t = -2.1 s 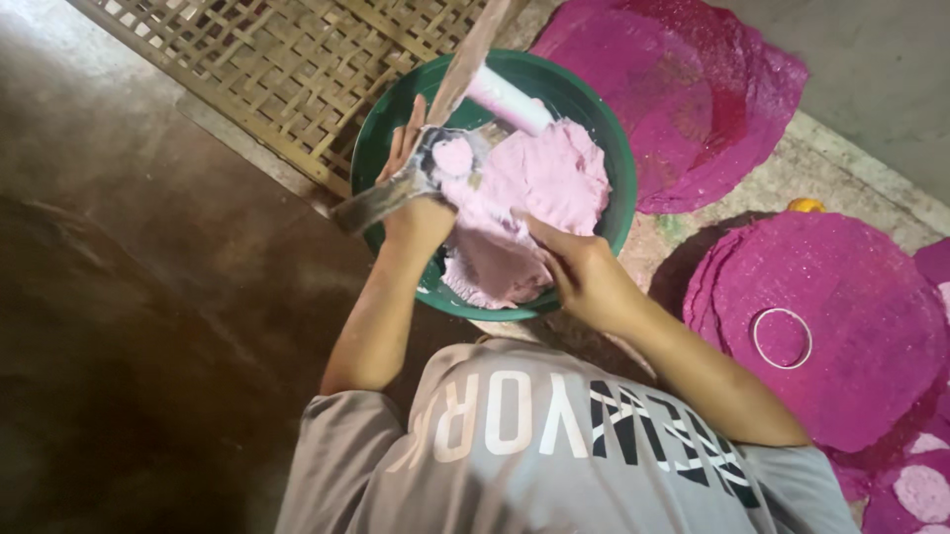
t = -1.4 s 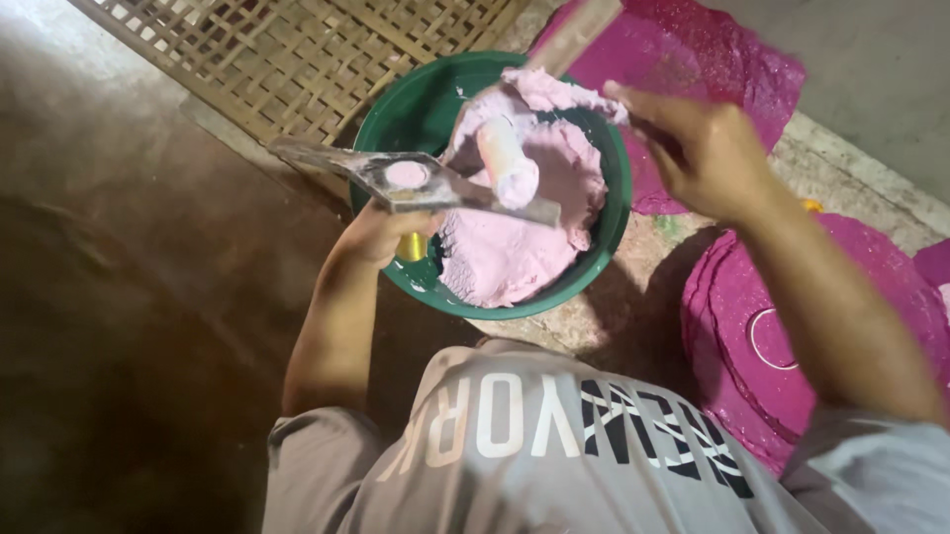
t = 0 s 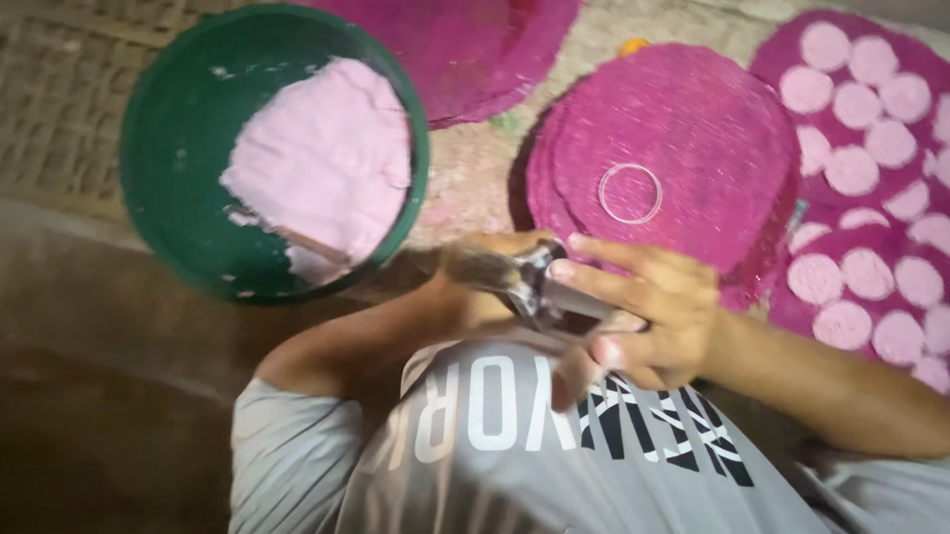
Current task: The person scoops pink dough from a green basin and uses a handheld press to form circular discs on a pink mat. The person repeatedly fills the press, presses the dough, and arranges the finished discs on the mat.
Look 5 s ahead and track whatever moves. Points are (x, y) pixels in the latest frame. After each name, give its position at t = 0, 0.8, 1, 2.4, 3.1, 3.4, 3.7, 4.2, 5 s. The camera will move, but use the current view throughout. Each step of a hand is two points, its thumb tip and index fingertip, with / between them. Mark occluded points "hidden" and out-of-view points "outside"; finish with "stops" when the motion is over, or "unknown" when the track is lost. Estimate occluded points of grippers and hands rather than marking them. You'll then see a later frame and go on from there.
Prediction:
press base with brass cylinder: (527, 282) (830, 212) (865, 214) (882, 251) (885, 253) (875, 238) (876, 224) (811, 202) (624, 199)
wooden plunger with white piston: (586, 319) (913, 263) (949, 278) (947, 317) (945, 324) (944, 305) (937, 291) (881, 250) (668, 179)
thin white ring mold: (629, 193) (629, 193) (615, 207) (618, 214) (612, 227) (612, 227) (623, 222) (618, 201) (618, 201)
round pink mesh mat: (665, 163) (665, 163) (665, 163) (665, 163) (664, 177) (676, 180) stops
left hand: (541, 304)/(568, 283) (588, 203)/(598, 169) (575, 194)/(596, 178) (625, 197)/(628, 192) (527, 179)/(534, 173) (514, 195)/(526, 166) (603, 198)/(604, 184) (607, 228)/(617, 217) (545, 99)/(570, 97)
right hand: (606, 321)/(608, 311) (803, 334)/(788, 258) (825, 333)/(818, 258) (821, 344)/(816, 285) (824, 343)/(823, 290) (819, 333)/(815, 280) (814, 326)/(808, 270) (808, 312)/(773, 254) (714, 205)/(694, 267)

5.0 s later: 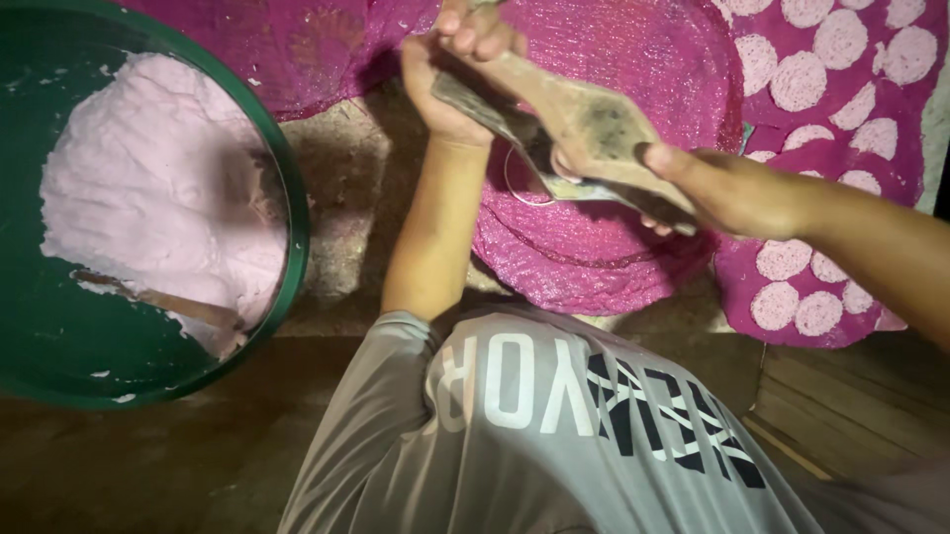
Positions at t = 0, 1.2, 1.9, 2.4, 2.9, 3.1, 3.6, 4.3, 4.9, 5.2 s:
press base with brass cylinder: (546, 160) (539, 152) (540, 118) (624, 92) (699, 149) (731, 153) (745, 171) (759, 193) (757, 168) (687, 147)
wooden plunger with white piston: (597, 126) (580, 127) (596, 103) (682, 94) (763, 175) (788, 193) (802, 206) (813, 230) (814, 205) (747, 162)
thin white ring mold: (531, 175) (531, 175) (531, 175) (531, 175) (543, 169) (543, 169) (535, 168) (512, 97) (526, 131) (527, 145)
round pink mesh mat: (609, 133) (609, 133) (609, 133) (609, 133) (609, 133) (609, 133) (609, 133) (589, 134) (608, 135) (608, 135)
left hand: (415, 44)/(449, 34) (435, 18)/(462, 29) outside (498, 169)/(489, 105) (506, 189)/(528, 144) (503, 194)/(527, 155) (545, 202)/(508, 107) (452, 134)/(432, 99) (527, 177)/(533, 164) (542, 166)/(539, 124)
right hand: (656, 152)/(642, 213) (630, 145)/(633, 213) (641, 132)/(634, 178) (710, 148)/(650, 158) (764, 236)/(680, 206) (783, 249)/(707, 207) (789, 267)/(715, 209) (793, 273)/(731, 221) (795, 252)/(709, 221) (749, 213)/(670, 206)

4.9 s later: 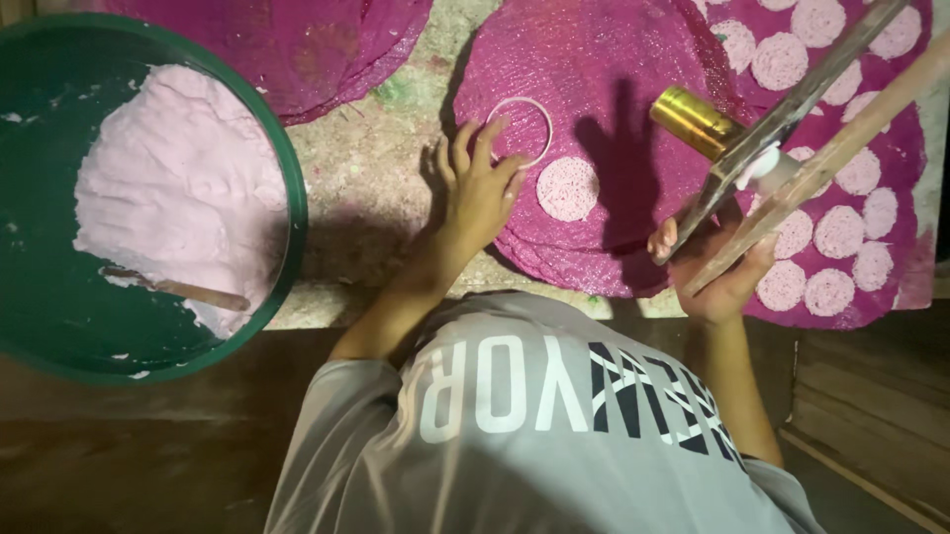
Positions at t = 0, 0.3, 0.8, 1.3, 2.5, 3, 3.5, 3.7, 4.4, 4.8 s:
press base with brass cylinder: (742, 153) (671, 136) (516, 143) (520, 140) (523, 122) (576, 85) (676, 142) (701, 155) (727, 162) (584, 315)
wooden plunger with white piston: (802, 185) (730, 147) (554, 110) (552, 114) (552, 95) (613, 60) (714, 142) (735, 161) (760, 176) (586, 371)
thin white ring mold: (520, 132) (518, 143) (516, 152) (516, 152) (516, 152) (516, 152) (514, 154) (515, 156) (514, 101) (520, 36)
left hand: (523, 175)/(527, 162) (533, 163)/(528, 122) (383, 32)/(429, 55) (408, 43)/(439, 70) (401, 7)/(439, 27) (470, 118)/(469, 94) (490, 187)/(509, 149) (496, 188)/(506, 129) (530, 159)/(495, 34) (567, 359)/(611, 293)
right hand: (785, 234)/(700, 209) (734, 196)/(661, 196) (601, 124)/(618, 175) (587, 123)/(621, 169) (593, 100)/(618, 142) (648, 92)/(626, 137) (730, 185)/(671, 182) (748, 204)/(686, 194) (753, 224)/(703, 205) (641, 378)/(668, 326)

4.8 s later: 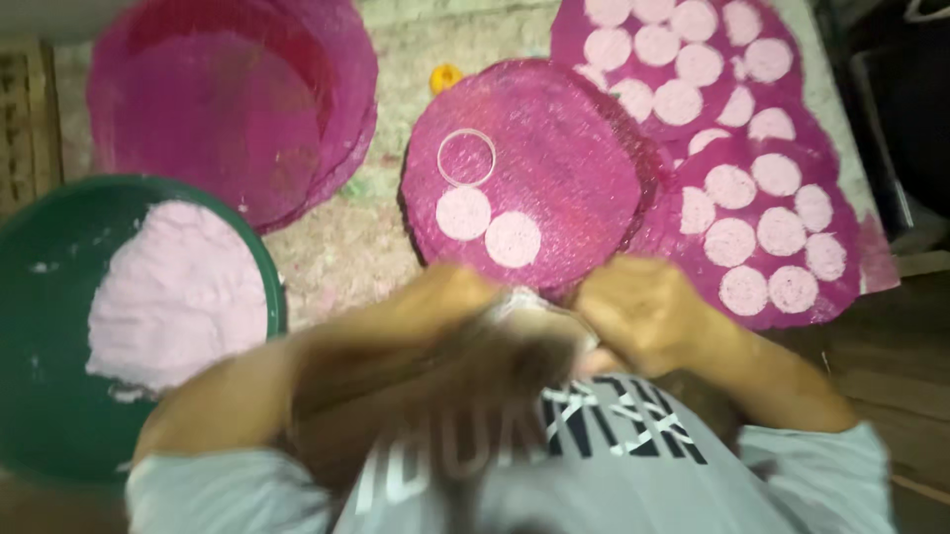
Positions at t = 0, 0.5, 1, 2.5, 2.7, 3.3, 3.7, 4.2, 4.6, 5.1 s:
press base with brass cylinder: (517, 309) (321, 463) outside outside (63, 383) (78, 375) (0, 389) outside outside outside
wooden plunger with white piston: (527, 356) (384, 493) outside outside (6, 276) (48, 265) outside outside outside outside
wooden-handled knife: (187, 364) (187, 364) hidden (192, 328) (91, 292) (45, 352) (9, 354) outside (122, 296) (151, 331)
left hand: (513, 353)/(537, 290) (323, 450)/(348, 431) (74, 453)/(104, 416) outside (88, 347)/outside (97, 343)/(43, 316) (45, 350)/outside outside outside outside
right hand: (567, 349)/(582, 304) (442, 480)/(455, 434) outside (198, 322)/(185, 324) (88, 289)/(105, 279) (84, 341)/(59, 334) (62, 336)/(46, 322) (49, 327)/(9, 318) (154, 304)/(123, 286) (162, 336)/(124, 326)

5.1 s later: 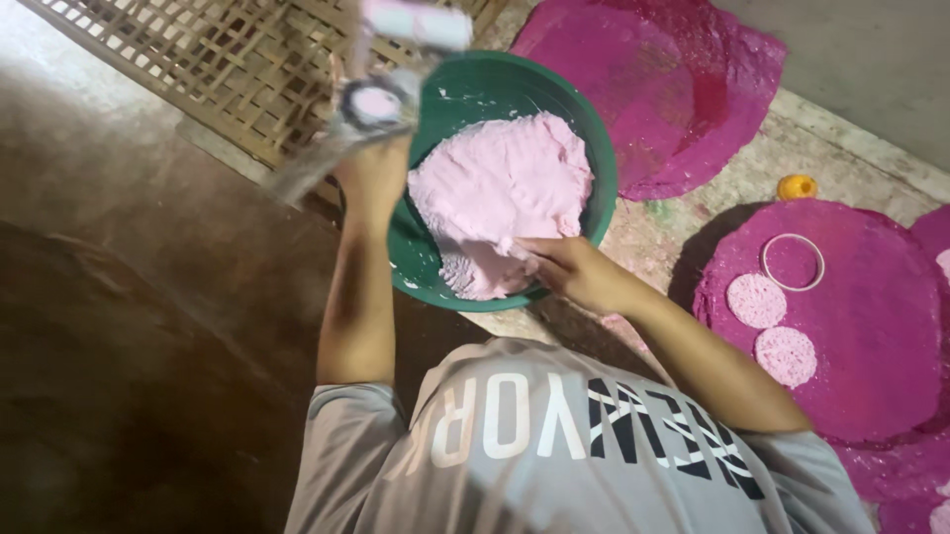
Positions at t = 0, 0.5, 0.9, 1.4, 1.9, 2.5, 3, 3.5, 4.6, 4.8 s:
press base with brass cylinder: (371, 107) (590, 270) (716, 364) (836, 399) outside outside (896, 367) (811, 349) (780, 318) (796, 336)
wooden plunger with white piston: (386, 18) (774, 233) (803, 431) (901, 466) outside outside (949, 410) (872, 353) (822, 329) (841, 343)
wooden-handled knife: (512, 246) hidden hidden hidden (523, 282) stops
thin white ring mold: (793, 263) (793, 263) (793, 263) (793, 263) (793, 263) (772, 327) (794, 327) stops
round pink mesh mat: (824, 319) (824, 319) (824, 319) (824, 319) (788, 345) (875, 343) stops
left hand: (410, 104)/(378, 79) (591, 305)/(623, 279) (704, 425)/(730, 399) (787, 349)/(828, 317) (689, 312)/(676, 298) (723, 341)/(734, 330) (773, 328)/(782, 293) (800, 236)/(817, 242) (767, 211)/(772, 232) (772, 225)/(786, 245)
right hand: (533, 260)/(506, 230) (847, 217)/(833, 114) (779, 438)/(829, 414) (841, 527)/(824, 467) (905, 468)/outside (920, 451)/outside (896, 444)/(865, 412) (905, 400)/(839, 411) (846, 365)/(810, 399) (862, 375)/(839, 423)

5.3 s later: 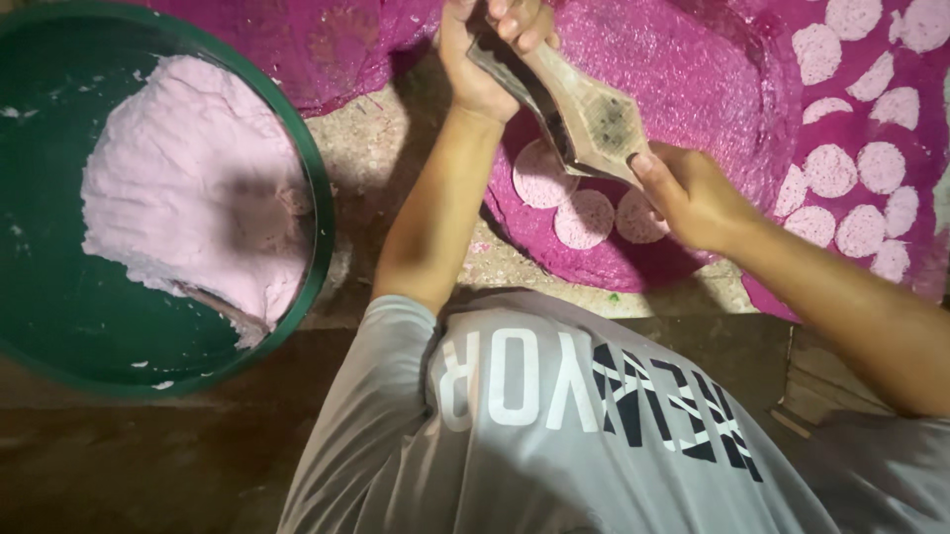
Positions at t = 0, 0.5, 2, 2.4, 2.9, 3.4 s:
press base with brass cylinder: (552, 131) (600, 130) (809, 181) (777, 155) (770, 163) (589, 149)
wooden plunger with white piston: (604, 122) (659, 151) (849, 219) (826, 191) (819, 197) (634, 119)
thin white ring mold: (545, 174) (545, 169) (547, 100) (547, 100) (552, 127) hidden
round pink mesh mat: (631, 136) (631, 136) (610, 108) (629, 88) stops
left hand: outside/(495, 18) (530, 159)/(530, 105) (457, 93)/(466, 84) (498, 155)/(426, 99) (539, 176)/(521, 72) outside/(528, 3)
right hand: (648, 161)/(638, 185) (691, 204)/(646, 183) (811, 270)/(768, 220) (798, 245)/(748, 196) (788, 255)/(740, 211) (674, 140)/(648, 199)

